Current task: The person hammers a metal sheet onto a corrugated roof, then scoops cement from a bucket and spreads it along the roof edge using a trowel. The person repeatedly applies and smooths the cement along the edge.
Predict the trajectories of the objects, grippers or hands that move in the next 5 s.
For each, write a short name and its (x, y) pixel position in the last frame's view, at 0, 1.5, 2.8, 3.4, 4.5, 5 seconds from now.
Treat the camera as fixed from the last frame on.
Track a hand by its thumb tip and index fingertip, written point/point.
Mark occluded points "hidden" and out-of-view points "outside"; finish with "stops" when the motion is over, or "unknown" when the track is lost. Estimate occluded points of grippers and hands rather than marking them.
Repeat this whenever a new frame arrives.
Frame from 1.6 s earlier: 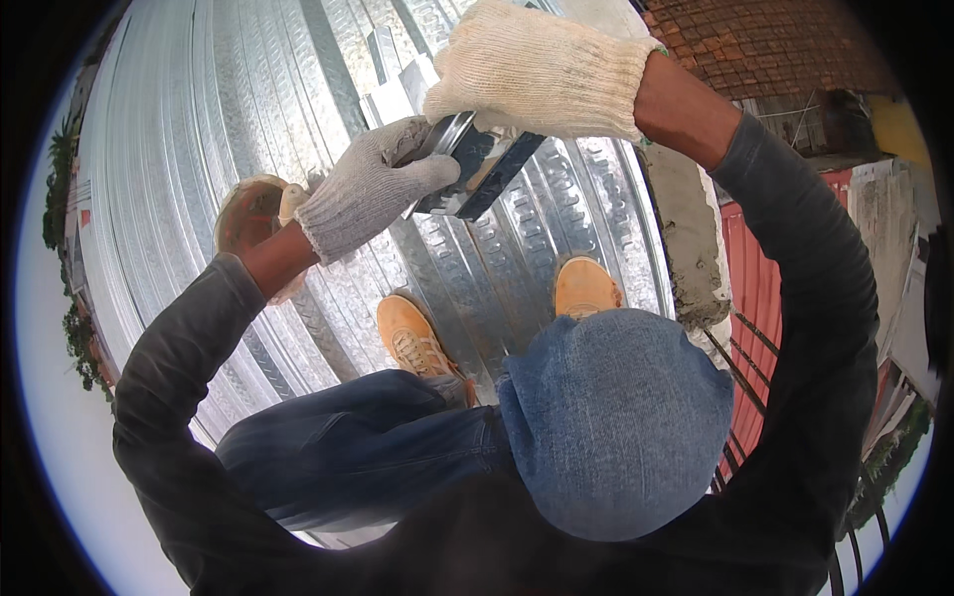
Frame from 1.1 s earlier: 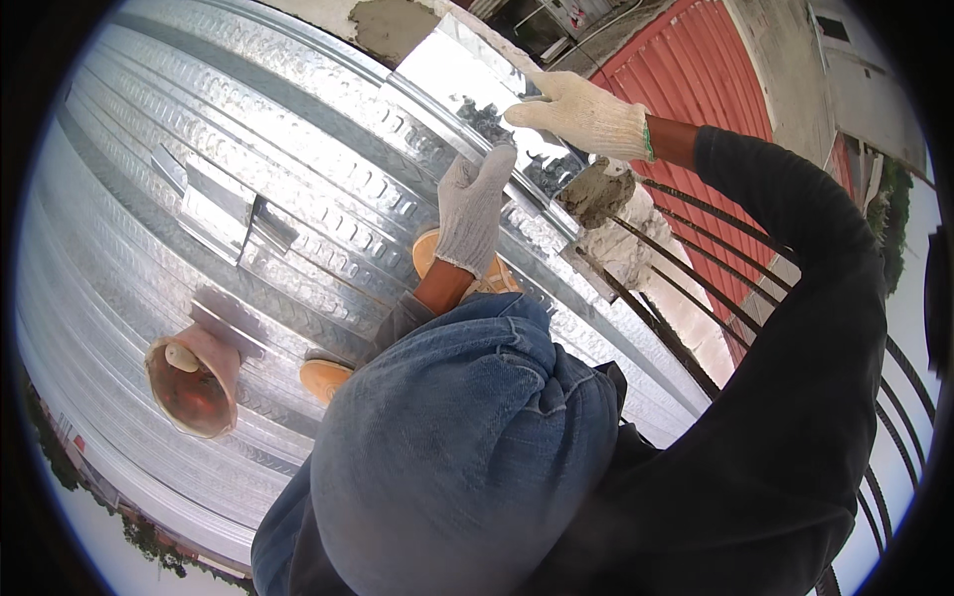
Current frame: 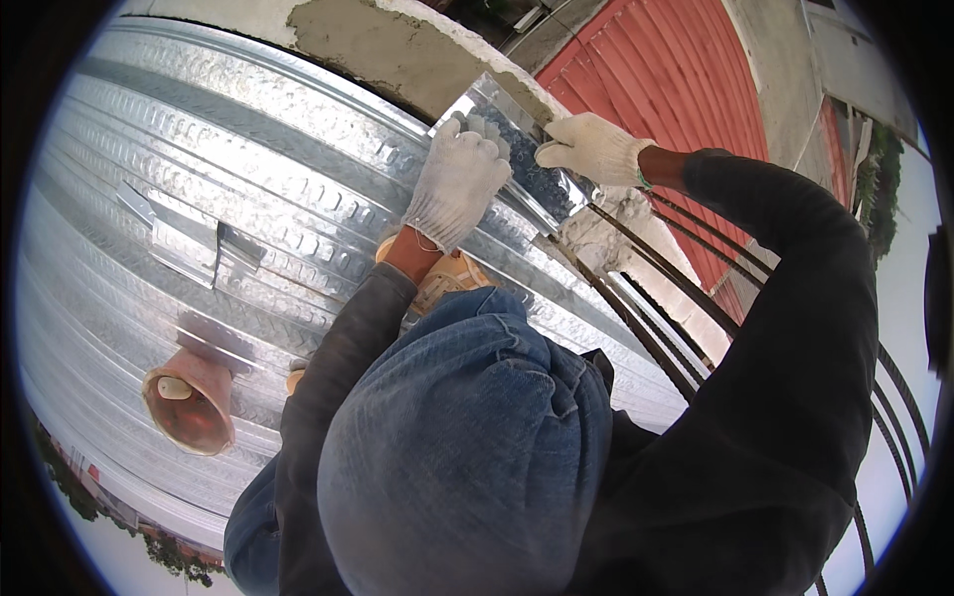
shiny bent metal sheet: (514, 152) (491, 152) (469, 129) (265, 274) (259, 339) (259, 339)
cement-stained orange bucket: (189, 401) (189, 401) (189, 401) (206, 382) (164, 343) (172, 343)
wooden-handled trowel: (176, 390) (176, 390) (176, 390) (176, 390) (112, 322) (123, 314)
left hand: (494, 173)/(494, 170) (477, 191)/(475, 187) (318, 130)/(253, 107) (180, 431)/(188, 419) (148, 400)/(132, 380) (161, 401)/(141, 383)
right hand: (541, 160)/(557, 158) (506, 217)/(518, 195) (470, 119)/(494, 111) (235, 250)/(247, 227) (129, 288)/(115, 290) (161, 294)/(159, 289)

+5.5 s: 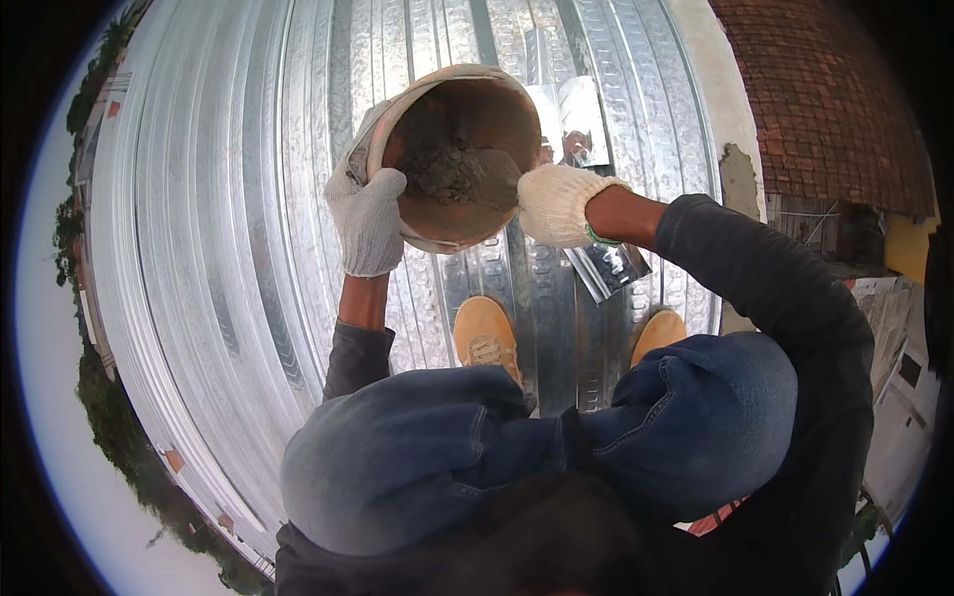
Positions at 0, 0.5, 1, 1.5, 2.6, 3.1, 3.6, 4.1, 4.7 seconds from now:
cement-stained orange bucket: (455, 158) (439, 143) (438, 144) (439, 139) (461, 162) (449, 168) (443, 165) (494, 175) (519, 174)
wooden-handled trowel: (507, 179) (490, 155) (468, 170) (486, 118) (517, 131) (497, 189) (500, 151) (562, 182) (550, 174)
left hand: (397, 178)/(385, 128) (380, 169)/(363, 122) (380, 169)/(361, 120) (377, 166)/(360, 116) (420, 191)/(413, 140) (391, 197)/(384, 158) (388, 199)/(375, 160) (427, 202)/(422, 160) (446, 206)/(438, 168)
right hand: (538, 219)/(543, 215) (526, 202)/(529, 193) (509, 218)/(512, 207) (513, 184)/(518, 171) (552, 195)/(555, 190) (528, 226)/(544, 231) (536, 201)/(545, 185) (597, 210)/(623, 212) (591, 219)/(606, 200)

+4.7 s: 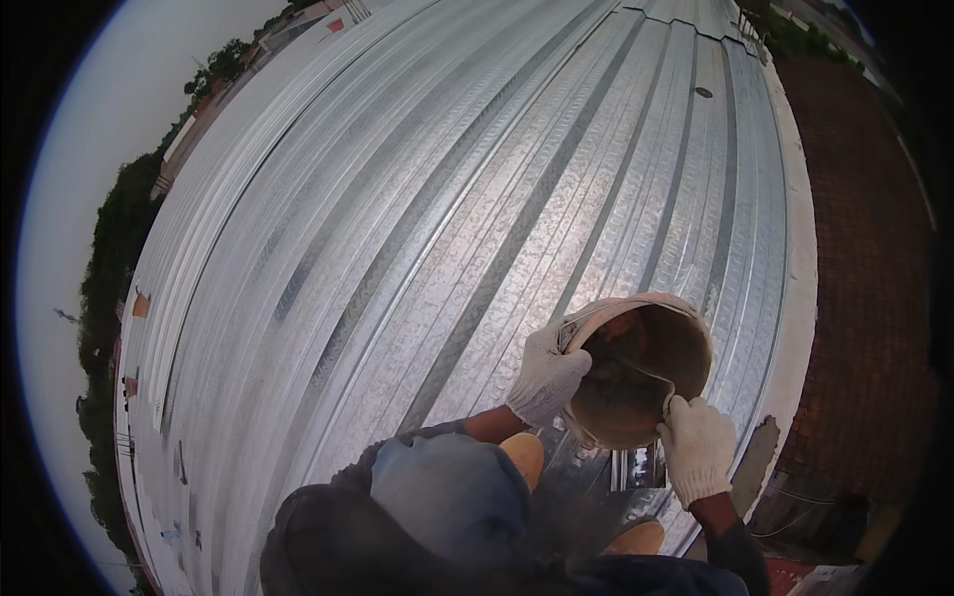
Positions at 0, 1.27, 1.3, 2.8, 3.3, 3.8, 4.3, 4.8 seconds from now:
cement-stained orange bucket: (637, 371) (690, 444) (696, 449) (712, 413) (728, 441) (739, 428) (728, 407) (729, 432)
wooden-handled trowel: (656, 383) (648, 469) (652, 474) (698, 563) (709, 566) (710, 568) (708, 544) (730, 556)
left hand: (580, 362)/(587, 331) (658, 429)/(684, 384) (668, 433)/(694, 388) (713, 378)/(715, 355) (740, 440)/(746, 415) (754, 438)/(761, 411) (747, 403)/(751, 373) (750, 406)/(759, 374)
right hand: (659, 427)/(676, 419) (635, 505)/(633, 506) (638, 512)/(635, 513) (669, 567)/(656, 569) (682, 560)/(673, 558) (684, 561)/(677, 558) (676, 547)/(668, 546) (679, 570)/(680, 571)

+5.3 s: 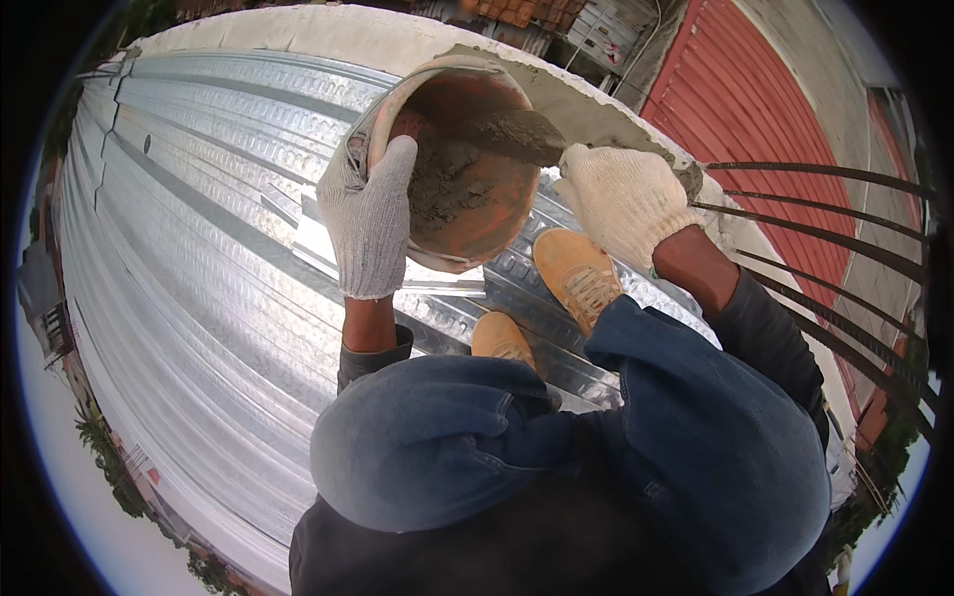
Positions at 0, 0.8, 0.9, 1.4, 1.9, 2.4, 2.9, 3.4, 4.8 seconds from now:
cement-stained orange bucket: (447, 164) (427, 159) (417, 160) (381, 173) (369, 177) (366, 175) (363, 177) (366, 174) (435, 166)
wooden-handled trowel: (529, 143) (463, 213) (470, 202) (644, 157) (617, 142) (626, 167) (589, 147) (647, 186) (482, 190)
left hand: (402, 141)/(389, 115) (350, 151)/(339, 137) (331, 153)/(322, 140) (294, 185)/(291, 172) (297, 190)/(294, 181) (296, 198)/(294, 189) (298, 193)/(296, 185) (298, 194)/(295, 184) (366, 132)/(371, 118)
right hand: (566, 189)/(585, 177) (510, 248)/(518, 238) (520, 238)/(528, 232) (662, 194)/(678, 182) (626, 181)/(626, 203) (627, 195)/(619, 218) (592, 178)/(595, 201) (639, 212)/(644, 232) (552, 220)/(548, 203)

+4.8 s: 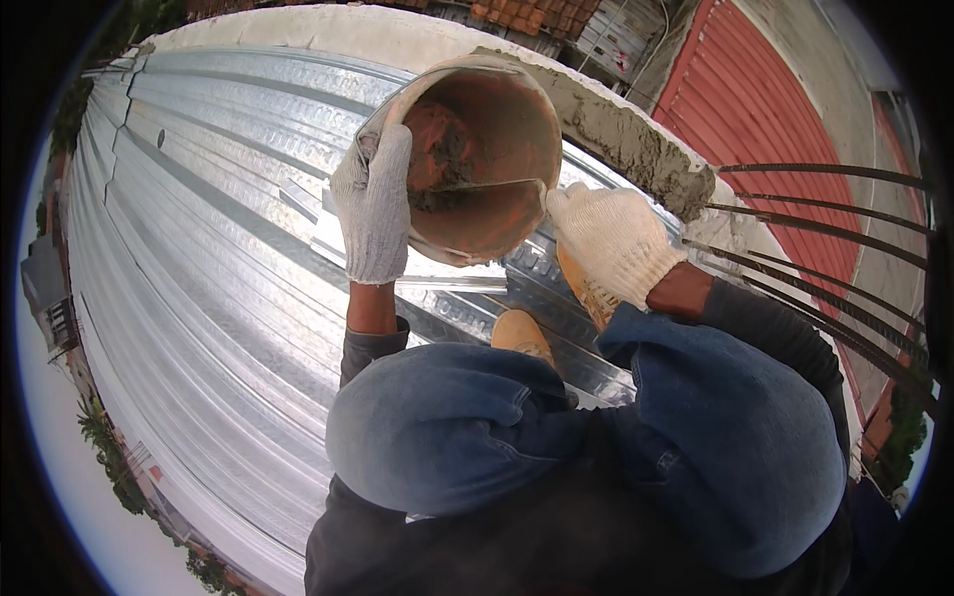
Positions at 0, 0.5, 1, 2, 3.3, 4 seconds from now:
cement-stained orange bucket: (465, 161) (490, 165) (462, 179) (418, 155) (462, 144) (382, 145)
wooden-handled trowel: (507, 188) (548, 128) (488, 204) (627, 136) (492, 177) (561, 115)
left hand: (401, 125)/(402, 114) (451, 128)/(446, 111) (381, 160)/(390, 150) (326, 153)/(325, 140) (376, 138)/(386, 130) (288, 179)/(295, 165)
right hand: (574, 216)/(570, 200) (585, 198)/(585, 185) (526, 241)/(537, 235) (623, 153)/(636, 145) (525, 245)/(526, 238) (578, 168)/(592, 163)

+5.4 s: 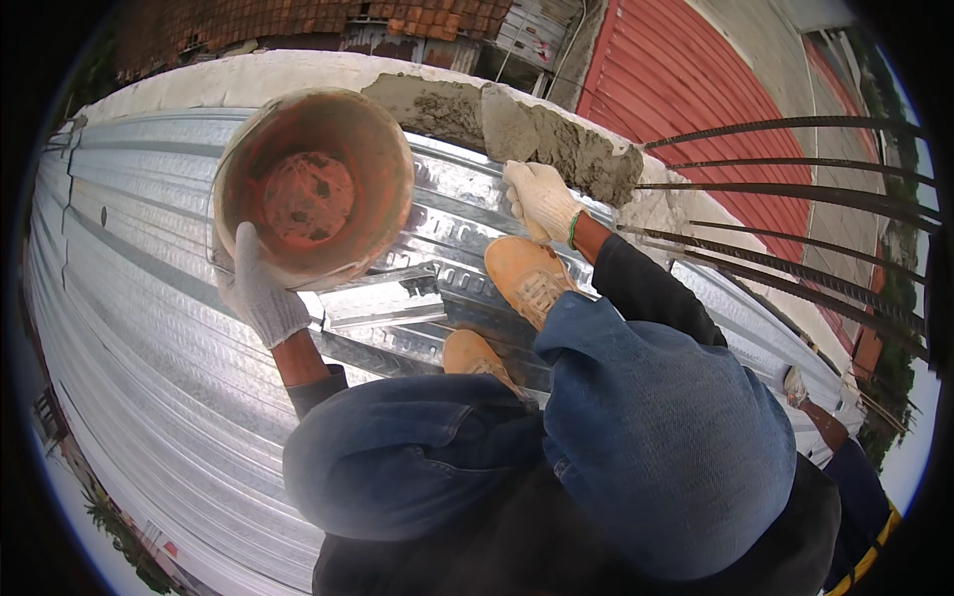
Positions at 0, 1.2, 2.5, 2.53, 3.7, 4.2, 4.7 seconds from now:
cement-stained orange bucket: (313, 188) (478, 163) (732, 407) (727, 408) (702, 475) stops
wooden-handled trowel: (510, 140) (608, 119) (698, 545) (688, 552) (690, 591) (733, 571) (662, 511)
pink bucket of wet cement: hidden (688, 516) (688, 516) (688, 516) (688, 539) (670, 562) (619, 496)
left hand: (247, 227)/(229, 215) (423, 100)/(441, 58) (723, 339)/(729, 329) (720, 343)/(726, 333) (700, 387)/(704, 351) unknown
right hand: (507, 164)/(506, 190) (594, 249)/(602, 226) (672, 520)/(665, 521) (663, 525)/(656, 528) (686, 555)/(683, 553) (713, 575)/(707, 582) outside/(591, 595)

